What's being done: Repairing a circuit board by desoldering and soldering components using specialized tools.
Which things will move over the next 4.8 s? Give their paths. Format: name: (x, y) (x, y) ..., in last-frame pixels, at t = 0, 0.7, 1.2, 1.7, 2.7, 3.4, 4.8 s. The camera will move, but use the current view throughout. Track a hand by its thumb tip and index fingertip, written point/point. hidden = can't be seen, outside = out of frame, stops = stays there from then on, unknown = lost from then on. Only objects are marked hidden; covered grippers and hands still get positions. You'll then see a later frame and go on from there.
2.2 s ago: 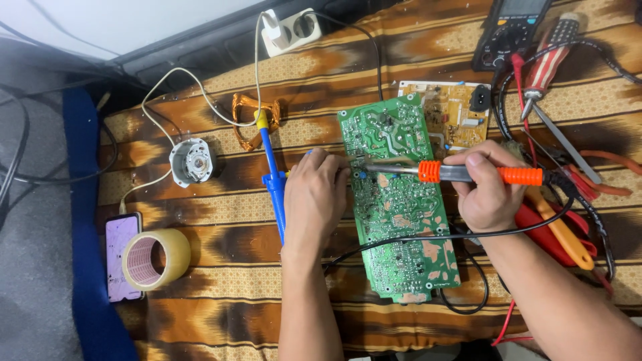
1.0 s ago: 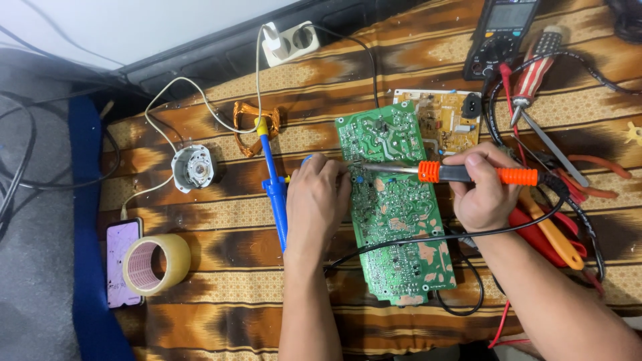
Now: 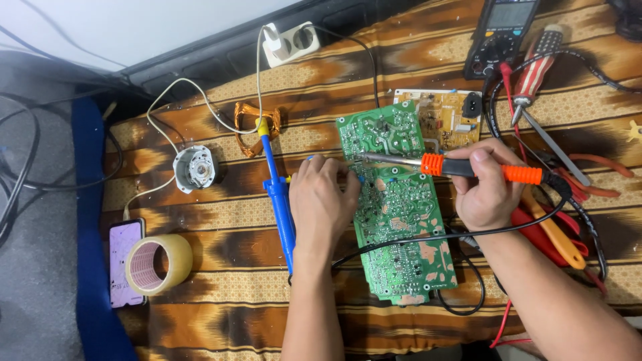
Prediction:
blue and yellow solder spool: (310, 159) (310, 159) (310, 159) (310, 159) (310, 159) (316, 167) (334, 161)
left hand: (349, 172)/(343, 172) (351, 175)/(352, 166) (356, 175)/(354, 169) (353, 172)/(350, 168) (332, 164)/(336, 161) (327, 171)/(312, 139) (335, 175)/(327, 145)
right hand: (476, 158)/(453, 161) (480, 153)/(456, 157) (479, 147)/(456, 146) (478, 147)/(457, 146) (480, 148)/(456, 145) (480, 154)/(459, 158) (470, 161)/(450, 167)

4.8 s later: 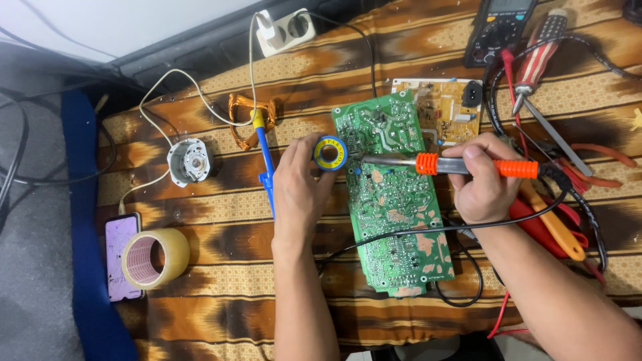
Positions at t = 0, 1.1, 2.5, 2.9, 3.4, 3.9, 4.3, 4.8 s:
orange and black soldering iron: (447, 165) (448, 165) (443, 171) (444, 168) (375, 289) (193, 177) (212, 189) (214, 200)
blue and yellow solder spool: (330, 153) (333, 154) (327, 155) (319, 149) (312, 218) stops
left hand: (332, 168)/(323, 137) (331, 172)/(325, 134) (343, 165)/(319, 141) (338, 155)/(311, 131) (334, 305)/(353, 281) (208, 199)/(203, 200) (224, 203)/(213, 207) (222, 216)/(214, 215)
right hand: (470, 153)/(449, 158) (471, 151)/(451, 159) (463, 157)/(444, 159) (467, 152)/(447, 155) (379, 324)/(366, 282) outside (507, 273)/(522, 247) (519, 238)/(526, 210)

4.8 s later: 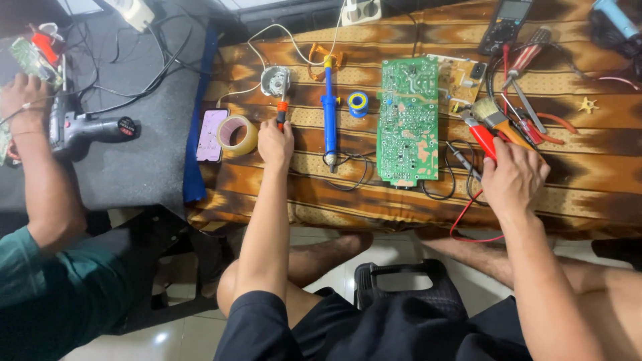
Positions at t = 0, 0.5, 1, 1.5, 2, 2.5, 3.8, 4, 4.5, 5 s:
orange-handled brush: (505, 128) (505, 119) (460, 99) (470, 86) (447, 181) (441, 111) (425, 116) (420, 146) (411, 138) (422, 139)
left hand: (286, 122)/(279, 123) (325, 121)/(316, 112) (383, 142)/(379, 132) (379, 142)/(379, 129) (389, 146)/(372, 133) (317, 216)/(320, 163) (271, 151)/(281, 67) (361, 74)/(356, 73) (360, 63)/(360, 63) outside
right hand: (488, 159)/(496, 139) (508, 134)/(510, 124) (461, 111)/(457, 100) (479, 98)/(466, 96) (463, 186)/(449, 176) (451, 125)/(443, 115) (423, 113)/(437, 131) (411, 150)/(411, 152) (401, 151)/(403, 148) (410, 148)/(404, 139)

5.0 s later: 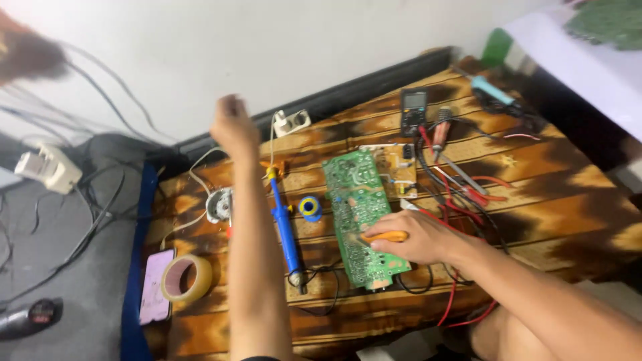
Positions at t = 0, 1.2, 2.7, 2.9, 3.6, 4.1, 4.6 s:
green circuit board: (365, 219) (365, 219) (365, 219) (365, 219) (357, 217) (349, 220) (352, 224)
orange-handled brush: (379, 238) (386, 201) (399, 230) (390, 206) (371, 214) (385, 201) (390, 223)
left hand: (238, 102)/(235, 99) (351, 212)/(344, 188) (348, 209)/(339, 194) (346, 203)/(329, 190) (328, 206)/(321, 190) (315, 197)/(305, 183) (338, 196)/(334, 187)
right hand: (372, 246)/(363, 237) (376, 195)/(377, 200) (392, 233)/(394, 227) (380, 213)/(384, 207) (362, 222)/(368, 222) (379, 212)/(373, 200) (390, 246)/(380, 222)

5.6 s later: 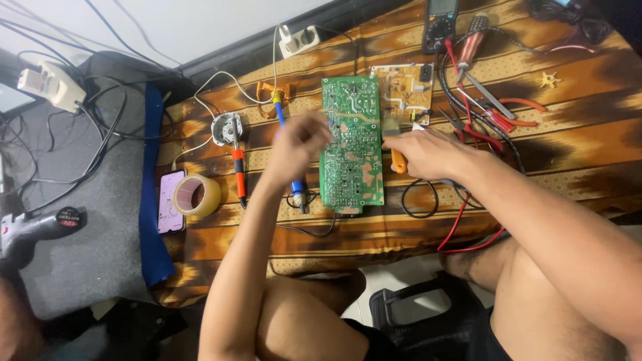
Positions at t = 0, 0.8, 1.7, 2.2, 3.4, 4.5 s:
green circuit board: (352, 143) (352, 143) (334, 139) (348, 123) (357, 125) (355, 126)
orange-handled brush: (395, 147) (375, 146) (424, 158) hidden hidden hidden
red utility knife: (424, 131) hidden (445, 152) (399, 148) (404, 119) (394, 143)
left hand: (325, 134)/(330, 121) (331, 159)/(322, 162) (336, 141)/(312, 124) (332, 133)/(334, 120) (344, 129)/(343, 120) (334, 130)/(339, 126)
right hand: (398, 161)/(388, 148) (367, 149)/(366, 157) (430, 154)/(437, 146) (373, 147)/(366, 130) (384, 130)/(386, 124) (363, 141)/(375, 143)

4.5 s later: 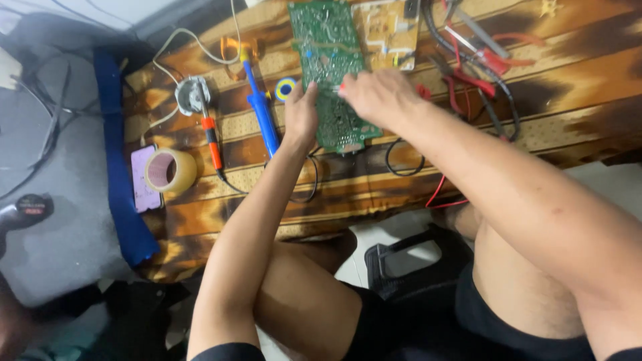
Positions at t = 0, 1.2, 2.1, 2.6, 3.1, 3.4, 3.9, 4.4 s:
green circuit board: (334, 75) (337, 90) (334, 70) (333, 76) (324, 76) (323, 75) (320, 81) (328, 78)
red utility knife: (377, 91) (392, 76) (403, 56) (390, 65) (388, 69) (379, 80) (373, 69) (380, 82)
left hand: (312, 81)/(317, 77) (311, 81)/(310, 75) (303, 82)/(302, 69) (301, 82)/(301, 72) (295, 79)/(294, 67) (292, 79)/(292, 66) (286, 78)/(287, 62) (305, 89)/(295, 61)
right hand: (343, 92)/(357, 93) (372, 90)/(381, 92) (371, 71)/(382, 78) (369, 78)/(382, 82) (359, 81)/(377, 76) (353, 86)/(366, 79) (340, 72)/(355, 71) (348, 85)/(359, 84)

